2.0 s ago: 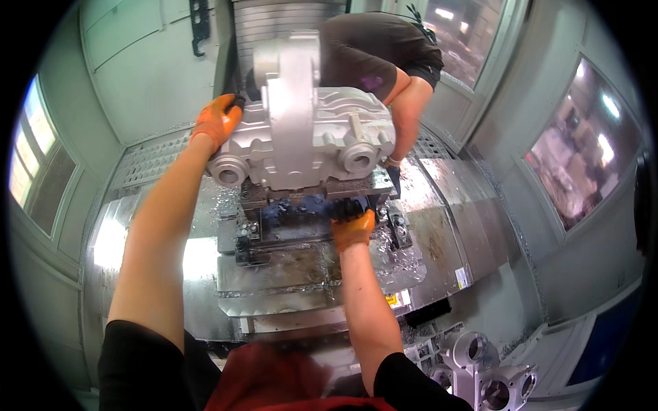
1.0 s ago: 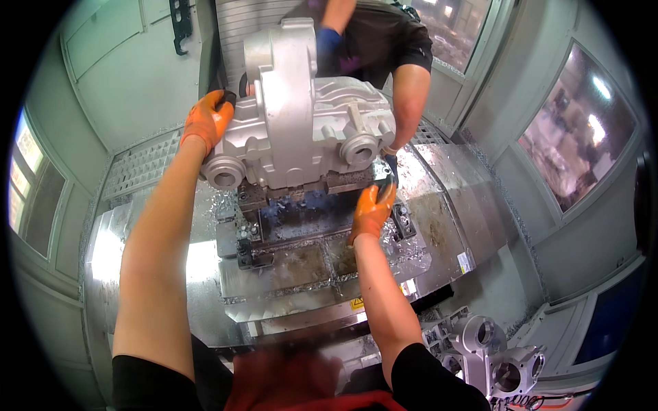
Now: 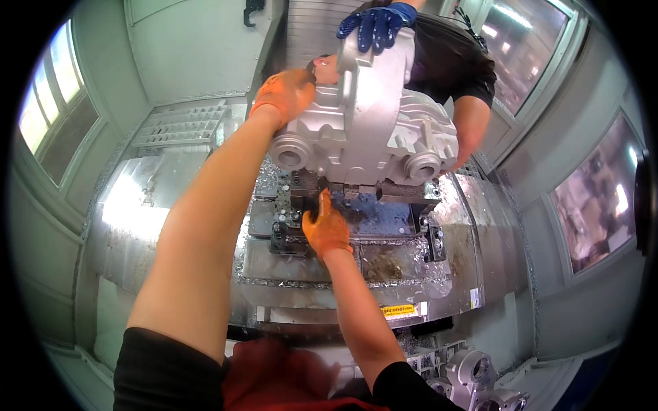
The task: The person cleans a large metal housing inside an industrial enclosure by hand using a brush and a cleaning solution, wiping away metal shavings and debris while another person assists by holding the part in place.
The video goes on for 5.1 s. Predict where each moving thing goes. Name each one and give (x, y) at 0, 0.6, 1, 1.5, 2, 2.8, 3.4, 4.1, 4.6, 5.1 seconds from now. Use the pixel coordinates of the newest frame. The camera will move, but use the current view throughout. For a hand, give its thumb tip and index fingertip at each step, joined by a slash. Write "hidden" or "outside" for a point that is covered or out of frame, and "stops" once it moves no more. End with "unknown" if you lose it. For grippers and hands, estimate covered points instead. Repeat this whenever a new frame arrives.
large silver cast metal housing: (366, 123) (364, 122) (357, 121) stops
left hand: (312, 86)/(303, 76) (301, 85)/(296, 72) (300, 81)/(292, 68) (295, 82)/(287, 67) (296, 80)/(289, 65) (297, 81)/(289, 66) (301, 81)/(297, 68) (301, 81)/(292, 64) stops
right hand: (311, 210)/(325, 190) (320, 226)/(321, 221) (331, 228)/(325, 223) (337, 225)/(326, 217) (345, 222)/(334, 225) (346, 231)/(336, 235) (346, 232)/(336, 239) (346, 233)/(335, 240) (346, 233)/(335, 236) (346, 235)/(334, 231)

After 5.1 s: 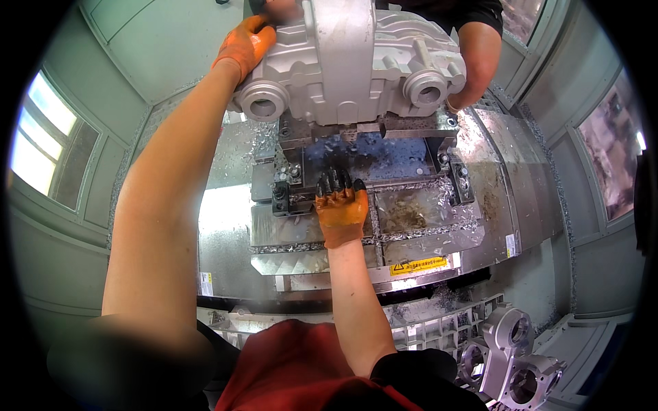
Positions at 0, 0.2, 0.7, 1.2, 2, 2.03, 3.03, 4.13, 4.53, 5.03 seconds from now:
large silver cast metal housing: (345, 62) (346, 62) (343, 61) (341, 60) (356, 47) (355, 46) (355, 59) (351, 59) (348, 58) (345, 53)
left hand: (270, 29)/(261, 18) (272, 29)/(263, 18) (267, 29)/(258, 19) (266, 31)/(257, 20) (283, 32)/(281, 26) (287, 32)/(285, 27) (345, 273)/(357, 250) (346, 319)/(353, 313) (339, 323)/(354, 314) (334, 327)/(352, 319)
right hand: (361, 185)/(346, 182) (360, 185)/(346, 182) (360, 185)/(348, 182) (361, 185)/(348, 176) (438, 137)/(444, 122) (450, 124)/(462, 106) (430, 93)/(438, 69) (417, 93)/(430, 70) (416, 93)/(429, 73) (410, 89)/(422, 67)

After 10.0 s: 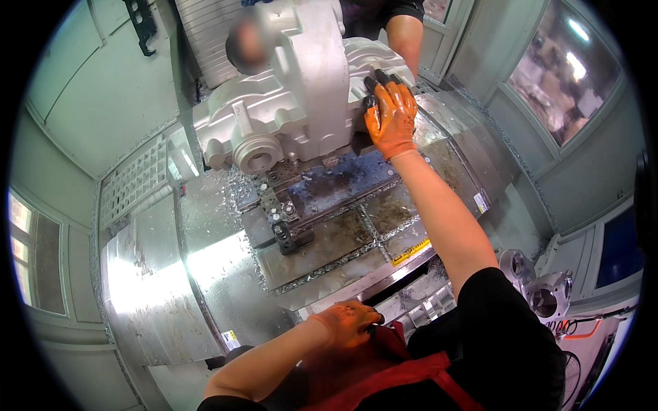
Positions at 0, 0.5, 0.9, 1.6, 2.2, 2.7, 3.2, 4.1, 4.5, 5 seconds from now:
left hand: (366, 335)/(377, 320) (366, 334)/(376, 320) (366, 335)/(375, 320) (367, 335)/(375, 322) (366, 334)/(374, 322) (367, 336)/(376, 320) (368, 334)/(371, 326) stops

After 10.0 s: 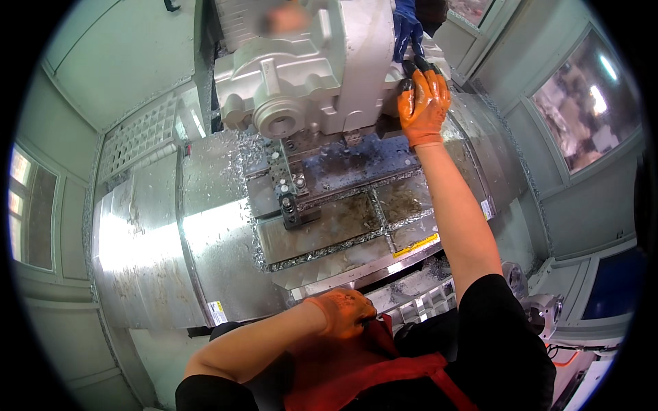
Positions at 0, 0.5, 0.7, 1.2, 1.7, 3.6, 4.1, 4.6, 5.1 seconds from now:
large silver cast metal housing: (335, 70) (335, 71) (334, 71) (334, 71) (334, 71) (332, 67) (324, 66) (313, 60) (317, 61)
left hand: (361, 326)/(367, 316) (361, 326)/(366, 317) (361, 327)/(366, 317) (360, 327)/(367, 316) (359, 327)/(366, 316) (243, 44)/(227, 32) (238, 27)/(233, 30) (236, 20)/(232, 27) (241, 20)/(237, 29)
right hand: (405, 89)/(414, 72) (405, 89)/(415, 72) (406, 89)/(415, 72) (407, 88)/(416, 71) (406, 88)/(415, 71) (421, 91)/(431, 80) (434, 98)/(431, 88) (399, 98)/(396, 89) (400, 106)/(395, 95)

